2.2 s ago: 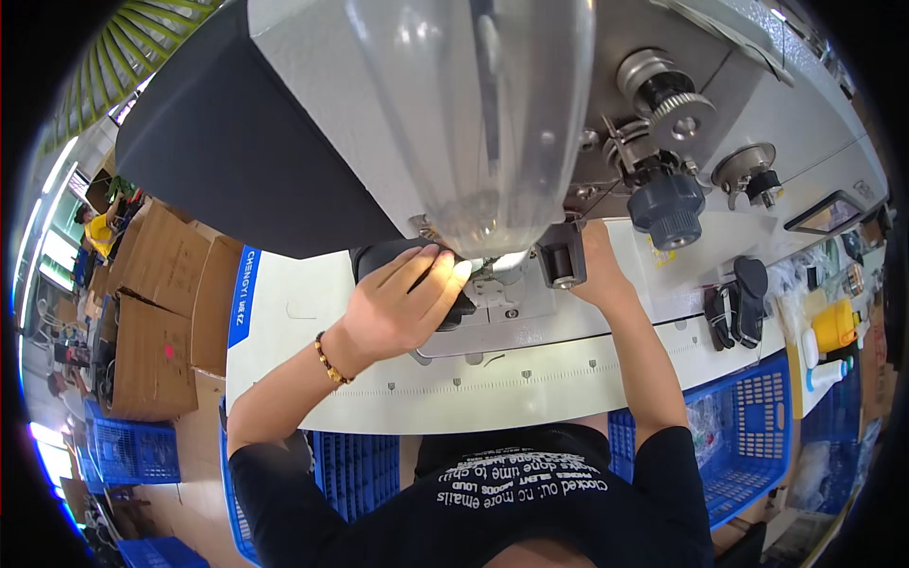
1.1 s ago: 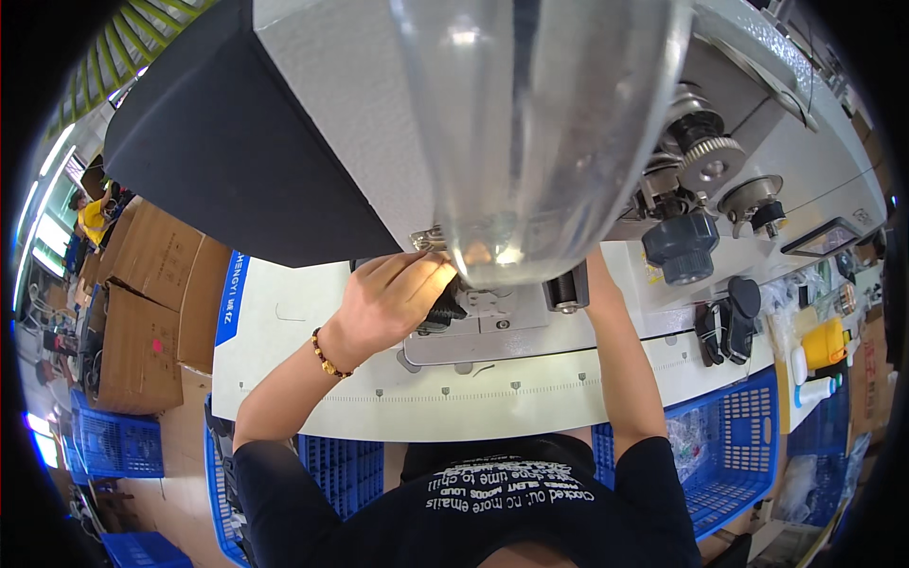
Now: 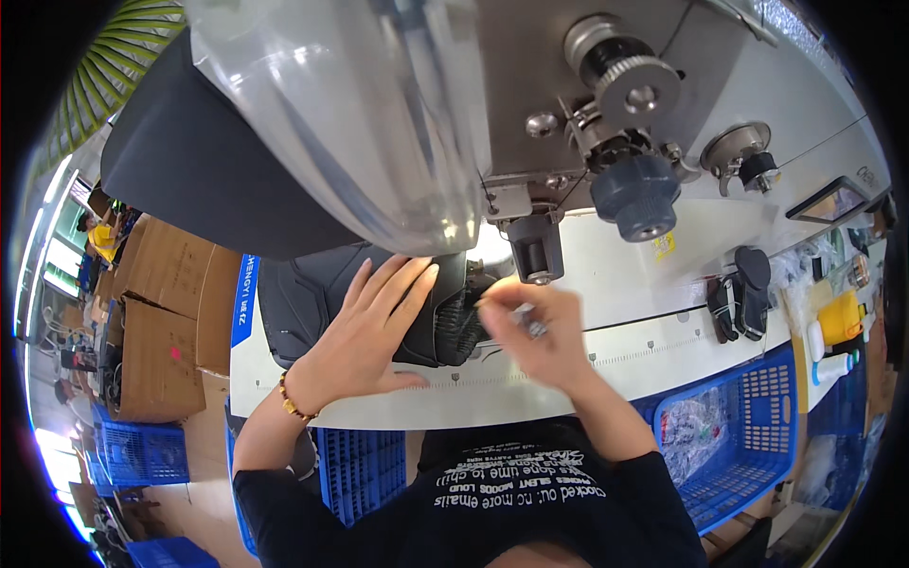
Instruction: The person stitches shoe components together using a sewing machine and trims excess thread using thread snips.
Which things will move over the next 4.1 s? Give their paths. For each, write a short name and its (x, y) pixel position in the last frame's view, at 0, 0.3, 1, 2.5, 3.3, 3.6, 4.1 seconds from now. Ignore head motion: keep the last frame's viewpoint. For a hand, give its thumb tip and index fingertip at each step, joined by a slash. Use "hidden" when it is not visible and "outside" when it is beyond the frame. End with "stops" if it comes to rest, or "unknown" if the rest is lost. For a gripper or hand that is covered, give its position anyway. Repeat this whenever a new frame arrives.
black boot upper: (348, 295) (351, 294) (345, 307) (322, 305) (401, 378) (398, 383) (392, 394)
thread snips: (528, 321) (508, 313) (515, 336) hidden (555, 286) (568, 281) (571, 300)
left hand: (424, 374)/(436, 273) (423, 360)/(465, 280) (441, 372)/(468, 298) (460, 347)/(460, 286) (416, 334)/(387, 266) (478, 325)/(467, 259) (477, 288)/(475, 238)
right hand: (489, 314)/(495, 300) (469, 324)/(464, 322) (474, 332)/(468, 332) (493, 285)/(490, 293) (512, 289)/(525, 310) (517, 280)/(520, 288) (513, 297)/(517, 285)

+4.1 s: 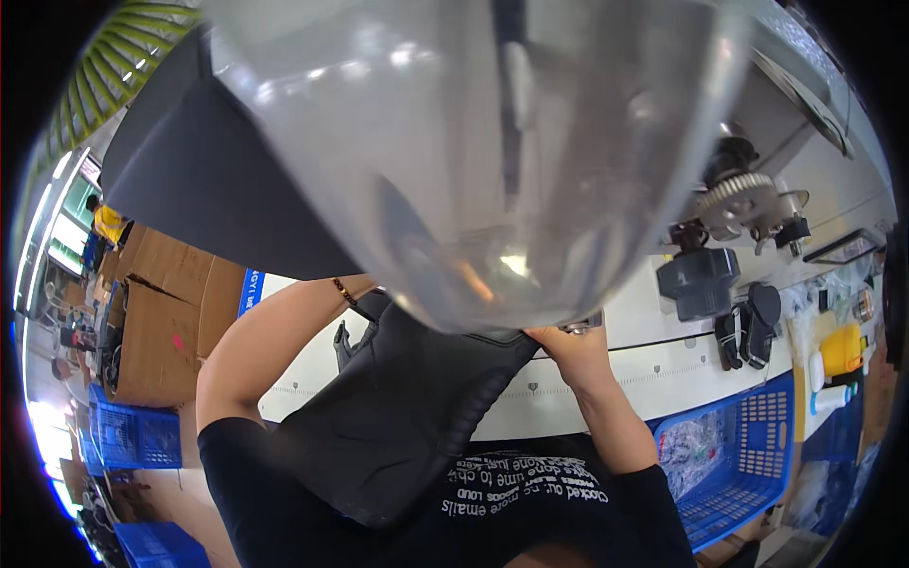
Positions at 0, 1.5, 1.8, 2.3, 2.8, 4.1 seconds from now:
black boot upper: (398, 412) (362, 351) (362, 343) (383, 295) (382, 290) (387, 301)
thread snips: (579, 327) (574, 323) (548, 316) (539, 316) (542, 321) (546, 331)
left hand: (487, 311)/(486, 257) (430, 329)/(423, 256) (453, 342)/(434, 260) (374, 336)/(411, 286) (438, 320)/(465, 301) (453, 321)/(469, 305)
right hand: (522, 321)/(527, 308) (522, 301)/(523, 293) (516, 299)/(517, 287) (497, 311)/(503, 302) (506, 325)/(513, 323) (498, 332)/(494, 336)

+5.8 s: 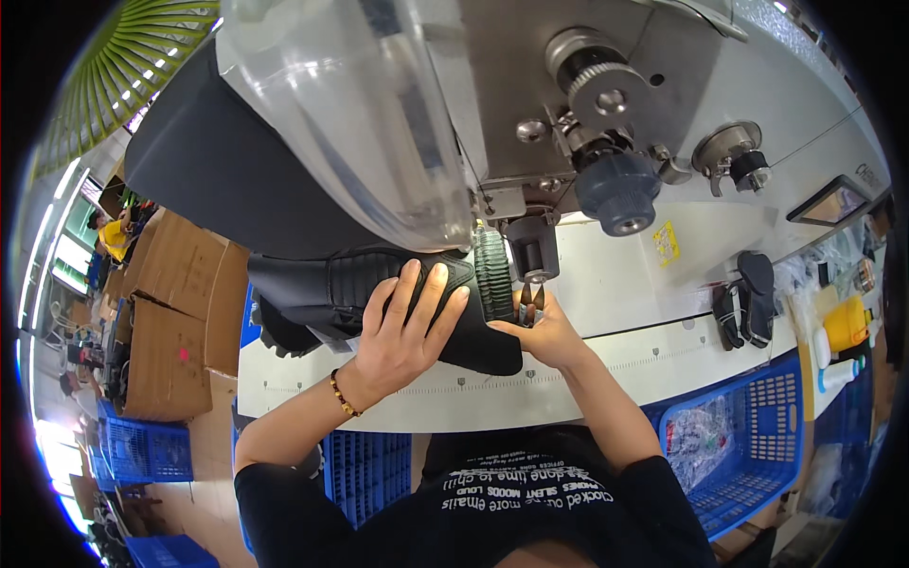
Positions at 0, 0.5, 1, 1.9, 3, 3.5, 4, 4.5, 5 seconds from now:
thread snips: (530, 305) (529, 314) (501, 274) hidden (529, 332) (531, 324) (528, 315) (527, 306) (523, 299)
right hand: (494, 318)/(490, 315) (489, 328)/(484, 320) (517, 291)/(540, 281) (522, 295)/(534, 294) (493, 334)/(492, 344) (495, 322)/(485, 326) (493, 311)/(482, 322) (493, 302)/(484, 310) (491, 298)/(485, 307)

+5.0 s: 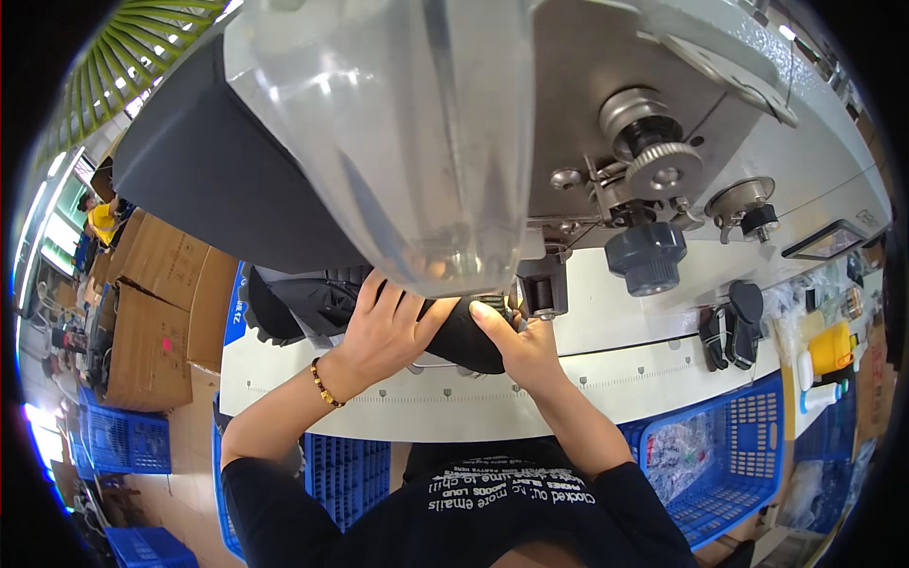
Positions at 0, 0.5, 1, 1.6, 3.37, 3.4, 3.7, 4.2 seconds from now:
black boot upper: (358, 295) (357, 288) (359, 297) (367, 296) (369, 297) (368, 298) (369, 310) (369, 305)
thread snips: (516, 315) (515, 311) (517, 326) (526, 334) (526, 337) (529, 337) stops
left hand: (426, 320)/(439, 295) (426, 306)/(447, 282) (436, 333)/(448, 319) (449, 340)/(476, 320) (449, 350)/(473, 316) (452, 350)/(474, 316) (463, 357)/(469, 323) (459, 356)/(470, 318)
right hand: (484, 313)/(478, 321) (483, 303)/(476, 313) (497, 337)/(490, 336) (495, 341)/(487, 334) (492, 351)/(481, 328) (492, 352)/(481, 327) stops

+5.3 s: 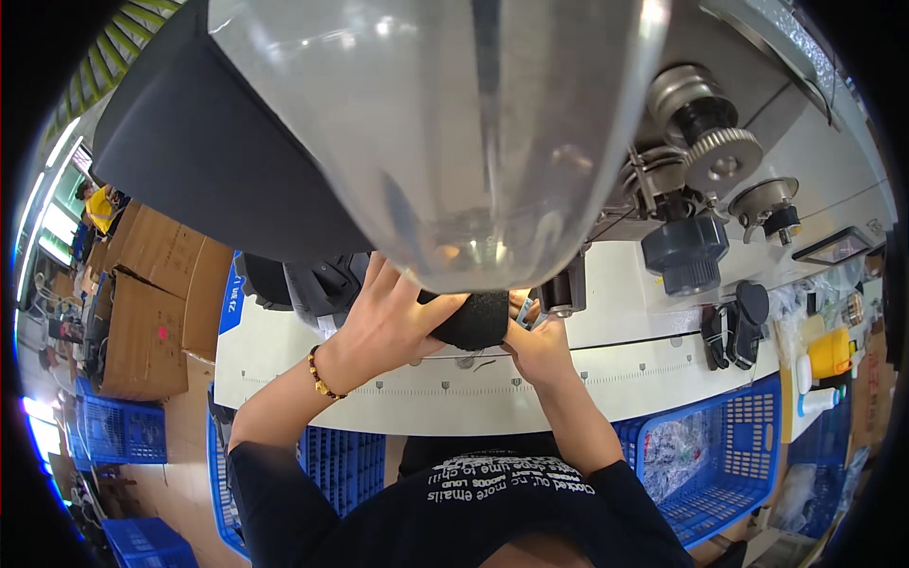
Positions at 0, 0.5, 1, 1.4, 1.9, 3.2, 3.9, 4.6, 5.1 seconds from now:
black boot upper: (362, 281) (362, 286) (362, 282) (365, 285) (365, 276) (437, 281) (451, 269) (454, 259) (434, 272)
thread snips: (530, 311) (536, 323) (542, 317) (547, 321) (535, 319) (522, 320) hidden hidden hidden
left hand: (447, 335)/(462, 295) (449, 330)/(469, 319) (448, 329)/(476, 309) (458, 334)/(477, 307) (440, 318)/(466, 295) (422, 265)/(445, 255) (441, 304)/(456, 290) (434, 283)/(452, 267) (412, 251)/(422, 238)
right hand: (489, 317)/(485, 303) (498, 323)/(495, 319) (500, 311)/(500, 308) (507, 309)/(511, 302) (496, 307)/(496, 310) (477, 311)/(486, 325) (544, 254)/(530, 231) (522, 254)/(531, 219) (509, 258)/(502, 229)

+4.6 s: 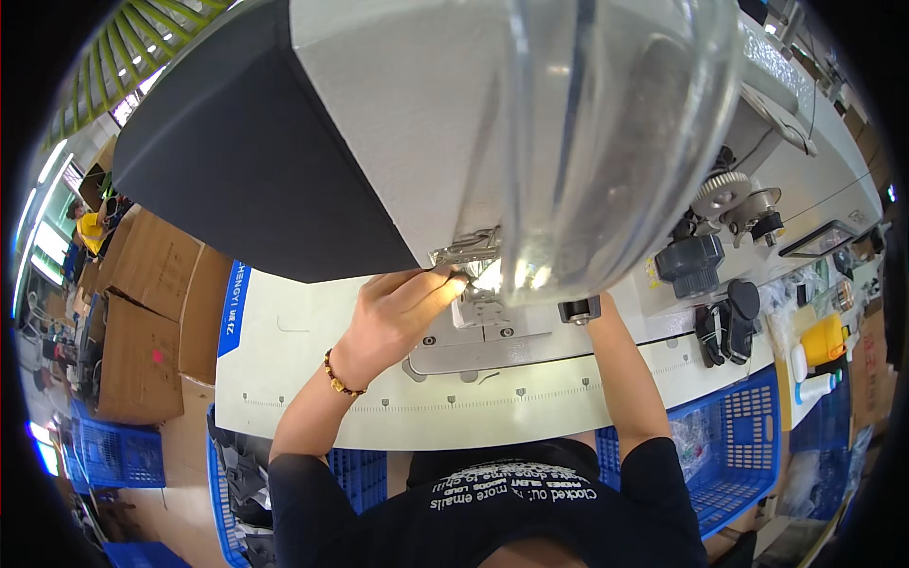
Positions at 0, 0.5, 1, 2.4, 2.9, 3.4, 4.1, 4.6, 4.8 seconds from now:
black boot upper: (457, 275) (437, 289) (340, 340) (345, 346) (363, 393) (388, 403) (406, 419) (429, 417) (413, 419)
thread snips: hidden hidden (496, 335) (504, 309) (530, 339) (555, 357) (495, 336) (530, 349) (513, 358)
left hand: (440, 300)/(458, 284) (414, 270)/(424, 256) (371, 313)/(416, 273) (424, 329)/(449, 309) (428, 328)/(456, 297) (419, 322)/(407, 257) (437, 317)/(399, 248) (475, 338)/(443, 259) (455, 330)/(458, 292)
right hand: (522, 268)/(528, 233) (509, 272)/(502, 245) (462, 340)/(446, 347) (472, 310)/(458, 316) (479, 335)/(472, 343) (510, 354)/(498, 357) (473, 323)/(473, 345) (500, 344)/(490, 343) (471, 351)/(475, 365)

